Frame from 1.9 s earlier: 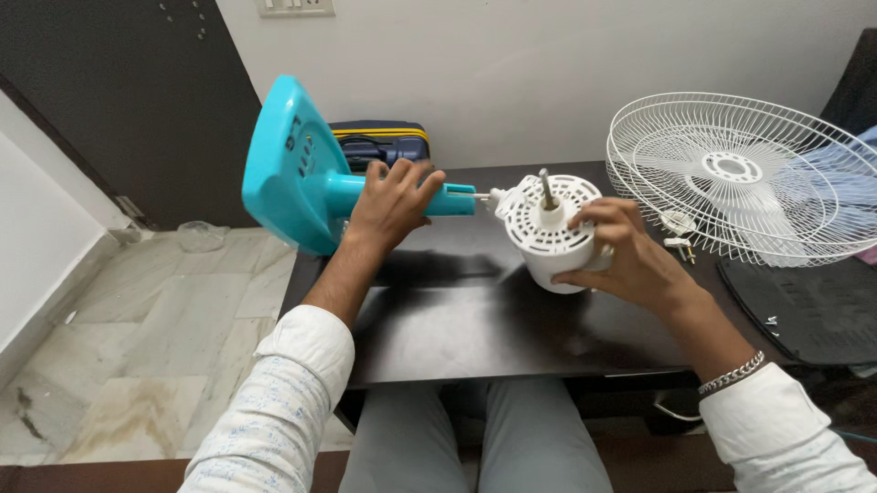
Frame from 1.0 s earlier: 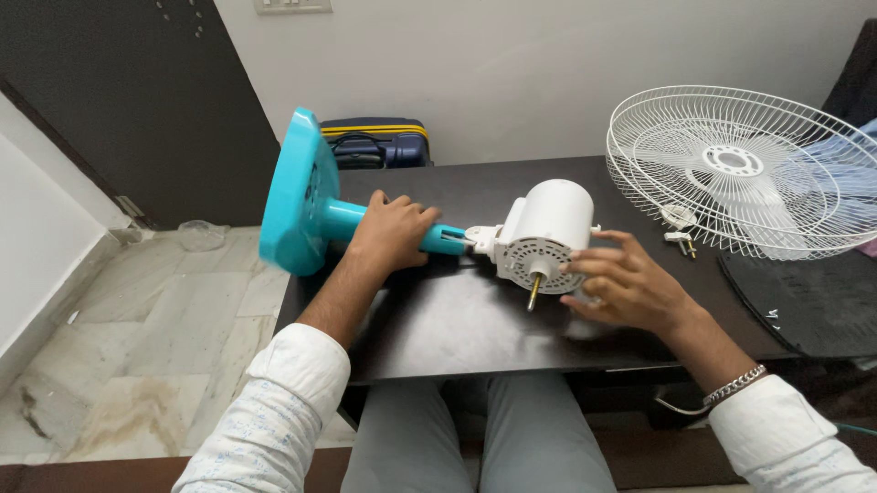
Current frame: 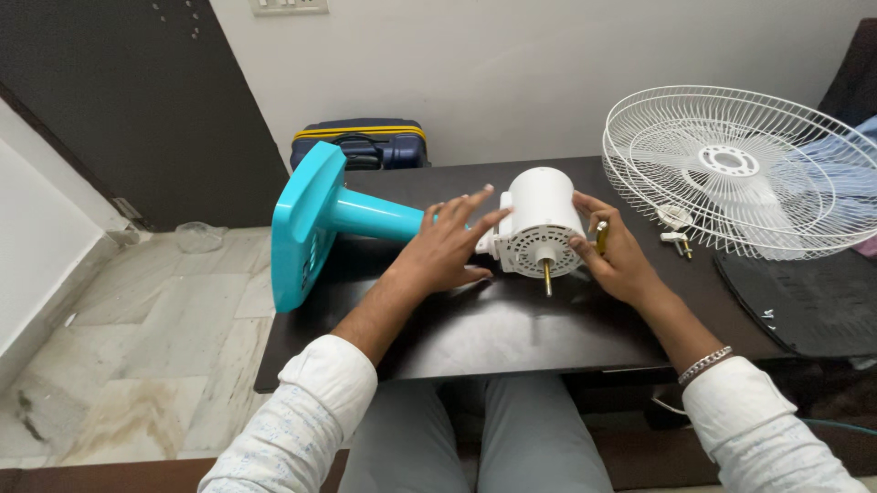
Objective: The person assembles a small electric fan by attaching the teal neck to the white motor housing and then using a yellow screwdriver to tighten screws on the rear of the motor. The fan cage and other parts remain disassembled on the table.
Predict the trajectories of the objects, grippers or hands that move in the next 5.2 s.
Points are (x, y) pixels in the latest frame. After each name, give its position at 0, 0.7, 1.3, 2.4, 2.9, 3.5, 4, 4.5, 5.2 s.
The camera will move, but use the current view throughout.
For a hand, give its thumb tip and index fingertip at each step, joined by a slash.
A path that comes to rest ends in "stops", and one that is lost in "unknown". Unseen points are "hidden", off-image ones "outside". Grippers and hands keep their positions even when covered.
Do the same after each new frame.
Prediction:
yellow screwdriver: (602, 236) (591, 241) (608, 237) (618, 248) (627, 258) (605, 263) (605, 256) (588, 253) (588, 244)
left hand: (484, 280)/(508, 206) (510, 283)/(553, 227) (520, 277)/(550, 219) (521, 267)/(541, 195) (518, 254)/(525, 173) (518, 251)/(517, 177) (516, 254)/(516, 183) (515, 255)/(520, 188) (521, 255)/(524, 186)
right hand: (570, 240)/(585, 214) (563, 240)/(584, 223) (576, 233)/(600, 236) (591, 236)/(584, 229) (657, 237)/(619, 250) (584, 249)/(602, 254) (581, 245)/(604, 251) (562, 242)/(586, 245) (575, 230)/(586, 235)

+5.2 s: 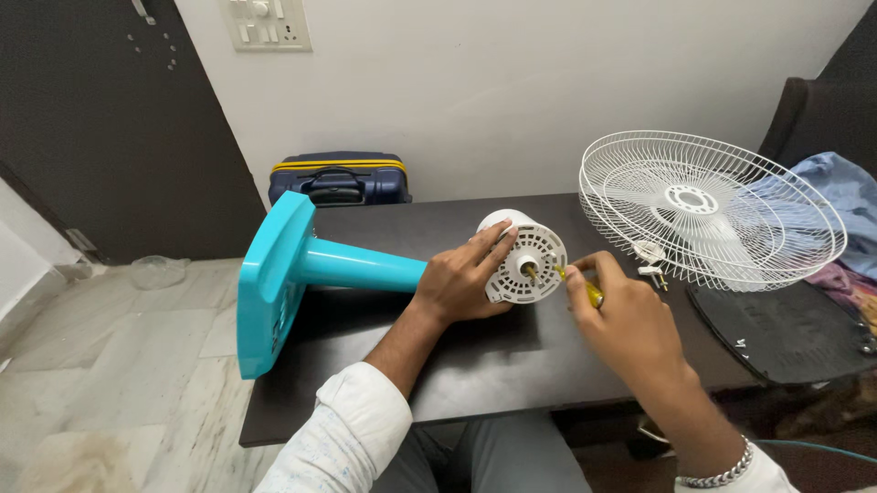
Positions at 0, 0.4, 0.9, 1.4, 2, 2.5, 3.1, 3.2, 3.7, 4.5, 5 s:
yellow screwdriver: (581, 285) (575, 285) (561, 286) (566, 276) (557, 281) (571, 271) (562, 287) (561, 287) (548, 270) (569, 265) (562, 268)
right hand: (569, 271)/(578, 275) (562, 281)/(585, 301) (546, 284)/(577, 285) (571, 294)/(570, 283) (553, 287)/(566, 267) (562, 288)/(571, 249) (541, 301)/(555, 260) (541, 302)/(553, 264) (553, 294)/(540, 274) (572, 276)/(582, 246) (558, 281)/(568, 256)

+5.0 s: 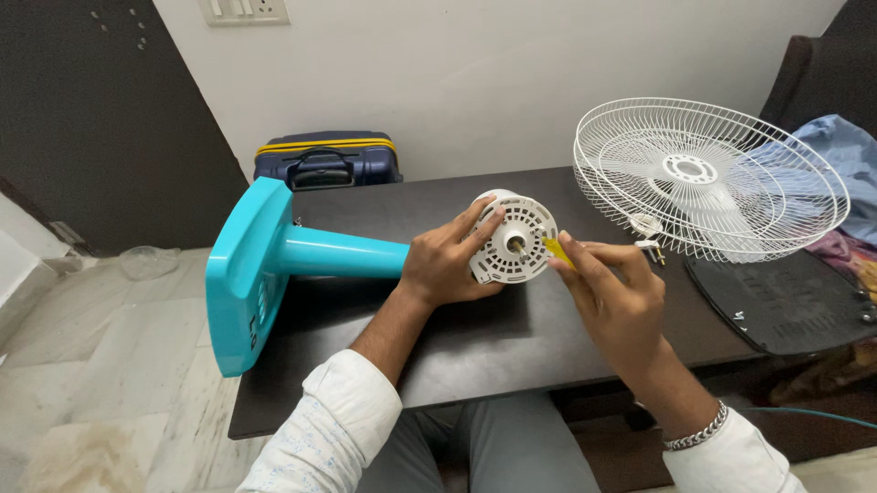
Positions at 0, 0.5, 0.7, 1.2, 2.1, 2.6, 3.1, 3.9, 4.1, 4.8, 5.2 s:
yellow screwdriver: (556, 249) (563, 244) (559, 249) (574, 250) (557, 248) (555, 262) (555, 264) (560, 253) (561, 258) (548, 271) (548, 275)
right hand: (553, 263)/(562, 236) (563, 254)/(567, 220) (546, 267)/(559, 234) (566, 255)/(592, 232) (558, 258)/(560, 225) (546, 288)/(562, 273) (550, 294)/(560, 274) (558, 269)/(566, 256) (562, 278)/(564, 265) (540, 304)/(534, 298) (532, 307)/(536, 300)

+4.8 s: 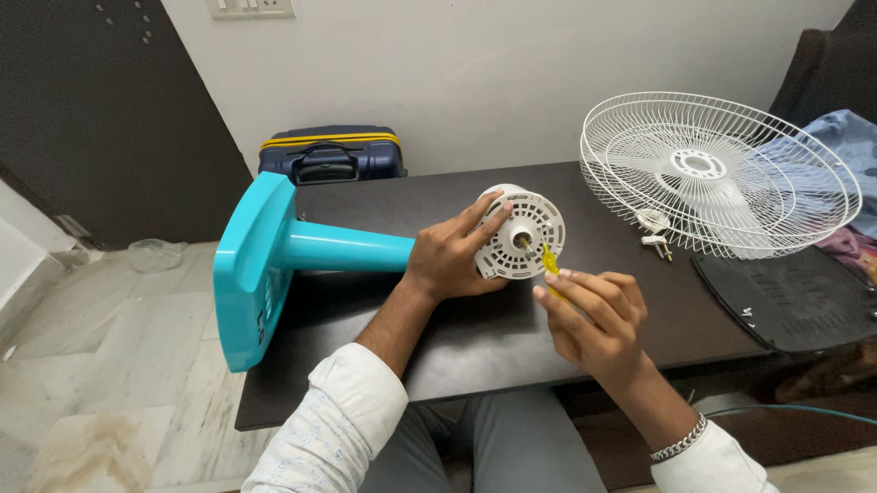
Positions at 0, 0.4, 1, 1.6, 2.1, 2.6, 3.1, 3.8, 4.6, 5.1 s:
yellow screwdriver: (551, 264) (551, 268) (559, 272) (554, 270) (551, 259) (546, 258) (549, 267) (552, 263) (546, 256) (558, 244)
right hand: (542, 297)/(536, 291) (534, 300)/(538, 293) (547, 294)/(552, 295) (535, 296)/(540, 294) (531, 277)/(533, 266) (526, 286)/(534, 268) (543, 296)/(545, 281) (543, 286)/(544, 275) (533, 277)/(536, 263) (539, 262)/(541, 244)

